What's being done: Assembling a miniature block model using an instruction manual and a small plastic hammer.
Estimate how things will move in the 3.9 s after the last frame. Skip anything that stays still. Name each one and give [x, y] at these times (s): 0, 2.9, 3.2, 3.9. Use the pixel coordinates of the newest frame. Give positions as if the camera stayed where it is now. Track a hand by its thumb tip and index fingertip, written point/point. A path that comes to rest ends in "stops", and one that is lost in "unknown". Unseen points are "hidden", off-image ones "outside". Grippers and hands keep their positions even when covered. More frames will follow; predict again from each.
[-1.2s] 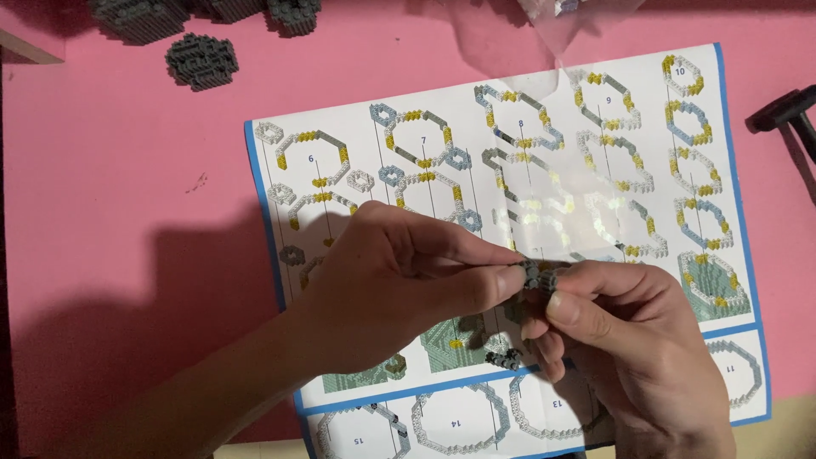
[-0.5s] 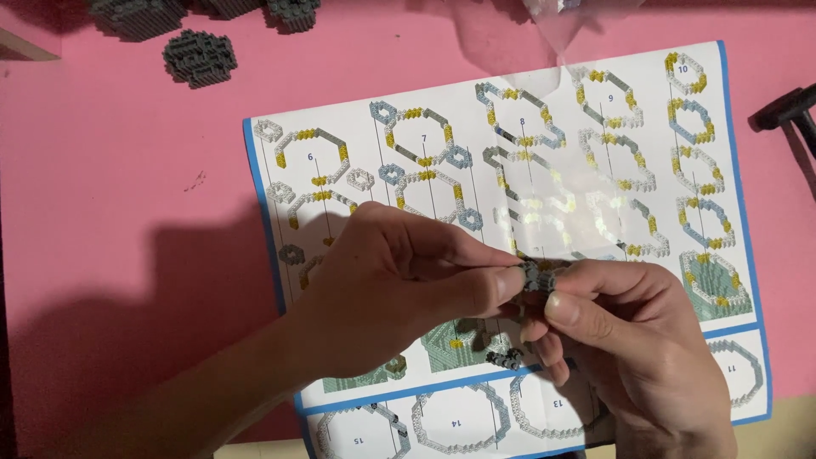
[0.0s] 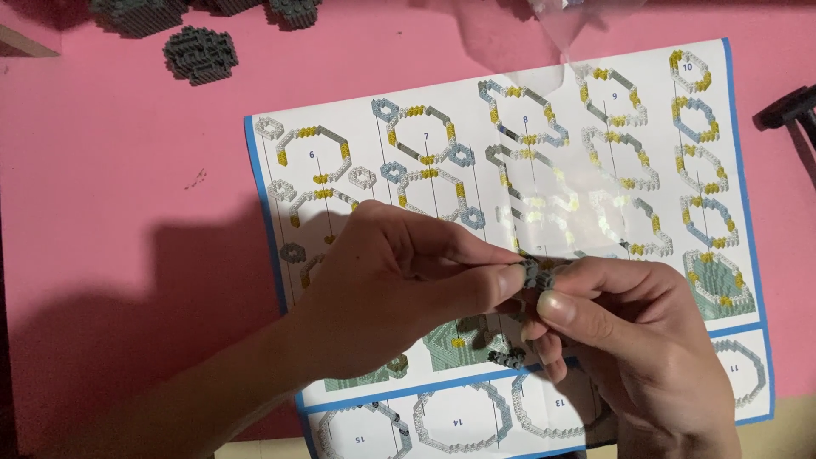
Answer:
small dark gray block assembly: [538, 274] [499, 255] [499, 260] [495, 264]
small black plastic hammer: [804, 121] hidden [772, 266] [569, 291]
left hand: [512, 279]/[523, 272] [479, 254]/[490, 238] [475, 253]/[487, 248] [481, 254]/[481, 253]

